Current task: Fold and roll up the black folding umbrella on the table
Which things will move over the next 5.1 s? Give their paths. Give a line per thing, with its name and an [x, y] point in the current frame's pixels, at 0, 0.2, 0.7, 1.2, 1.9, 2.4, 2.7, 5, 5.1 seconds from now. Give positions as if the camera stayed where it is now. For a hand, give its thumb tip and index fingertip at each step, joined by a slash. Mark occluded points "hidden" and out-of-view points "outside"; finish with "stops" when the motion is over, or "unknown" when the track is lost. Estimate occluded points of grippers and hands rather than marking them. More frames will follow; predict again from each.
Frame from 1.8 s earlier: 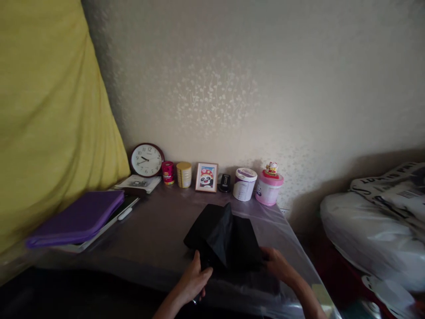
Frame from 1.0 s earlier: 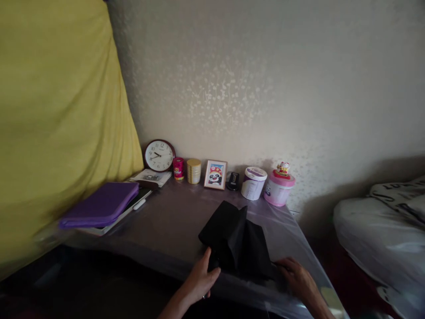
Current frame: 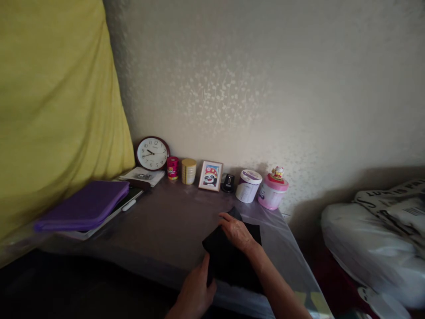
right hand: [224, 225]/[218, 225] [224, 216]/[221, 217] [218, 223]/[215, 223] [218, 224]/[215, 224] [218, 242]/[213, 241] [222, 224]/[219, 222] [234, 212]/[230, 212] [214, 229]/[219, 219] [214, 230]/[220, 220]

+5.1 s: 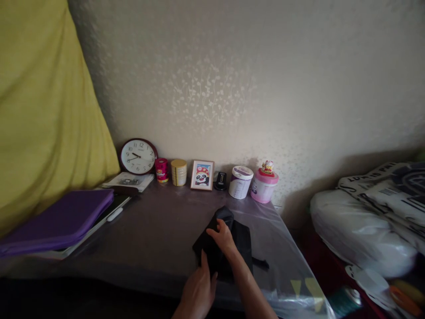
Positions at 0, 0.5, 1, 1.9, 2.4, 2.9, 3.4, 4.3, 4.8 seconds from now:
black folding umbrella: [218, 245] [220, 243] [220, 236] [221, 244] [219, 244] [220, 242] [216, 242] stops
left hand: [212, 271]/[203, 251] [212, 278]/[213, 250] [210, 275]/[209, 249] [210, 273]/[203, 252] [210, 270]/[203, 250] [211, 269]/[203, 250] [211, 270]/[203, 251] [210, 271]/[210, 246] [209, 271]/[205, 247]
right hand: [208, 230]/[214, 219] [205, 233]/[205, 225] [215, 243]/[208, 239] [205, 228]/[205, 231] [252, 238]/[252, 236] [246, 232]/[244, 234] [220, 216]/[222, 212] [210, 226]/[207, 220] [216, 227]/[211, 223]

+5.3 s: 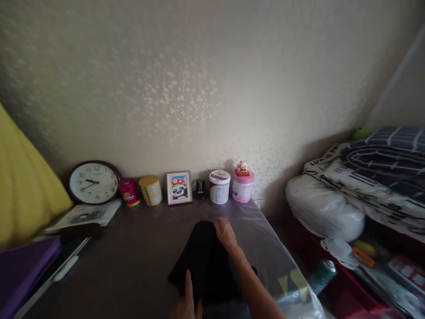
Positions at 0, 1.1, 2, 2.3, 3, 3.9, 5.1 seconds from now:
left hand: [195, 298]/[187, 273] [195, 293]/[185, 272] [192, 298]/[182, 280] [193, 304]/[183, 269] [193, 302]/[185, 271] [193, 298]/[182, 274] [187, 288]/[176, 275]
right hand: [217, 224]/[215, 220] [230, 242]/[228, 248] [194, 237]/[197, 231] [190, 242]/[191, 233] [197, 252]/[191, 247] [228, 229]/[226, 227] [224, 239]/[224, 241]

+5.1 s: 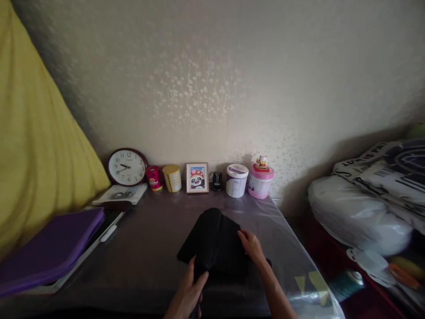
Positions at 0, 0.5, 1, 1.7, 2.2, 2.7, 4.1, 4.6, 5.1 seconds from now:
black folding umbrella: [213, 244] [211, 243] [213, 245] [211, 249] [211, 242] [212, 248] hidden [223, 249] [226, 247]
left hand: [205, 268]/[194, 255] [206, 269]/[195, 254] [208, 275]/[199, 255] [208, 282]/[197, 259] [207, 283]/[204, 255] [206, 286]/[203, 252] unknown
right hand: [240, 231]/[239, 233] [235, 226]/[233, 228] [228, 217]/[227, 217] [206, 224]/[213, 213] [207, 243]/[200, 241] [213, 216]/[209, 213] unknown

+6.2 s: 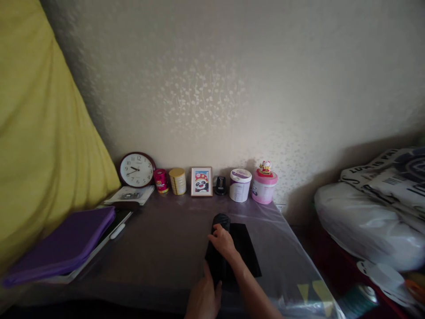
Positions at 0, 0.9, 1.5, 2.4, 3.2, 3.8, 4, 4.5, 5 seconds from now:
left hand: [216, 281]/[206, 260] [214, 289]/[208, 256] [216, 284]/[208, 254] [216, 284]/[208, 255] [214, 282]/[205, 262] [215, 286]/[210, 257] [214, 290]/[207, 256] [214, 291]/[207, 256] [215, 288]/[206, 255]
right hand: [211, 236]/[212, 228] [212, 247]/[207, 248] [232, 215]/[230, 211] [239, 229]/[238, 229] [213, 228]/[211, 226] [210, 244]/[205, 245] [210, 247]/[206, 249] [223, 211]/[220, 212] [244, 231]/[242, 235]

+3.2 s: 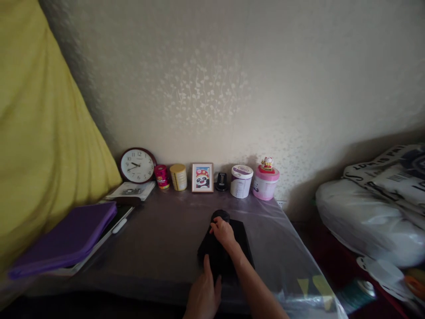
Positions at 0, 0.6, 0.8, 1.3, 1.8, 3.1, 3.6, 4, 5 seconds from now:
left hand: [216, 276]/[206, 257] [216, 280]/[211, 252] [215, 283]/[208, 250] [215, 284]/[208, 250] [216, 281]/[208, 250] [215, 279]/[205, 258] [216, 280]/[208, 248] [212, 279]/[206, 253] [213, 274]/[204, 252]
right hand: [214, 224]/[212, 222] [212, 240]/[206, 240] [212, 243]/[207, 244] [224, 207]/[221, 208] [245, 227]/[243, 230] [211, 220]/[212, 218] [207, 225]/[206, 224] [208, 245]/[202, 245] [244, 224]/[240, 223]

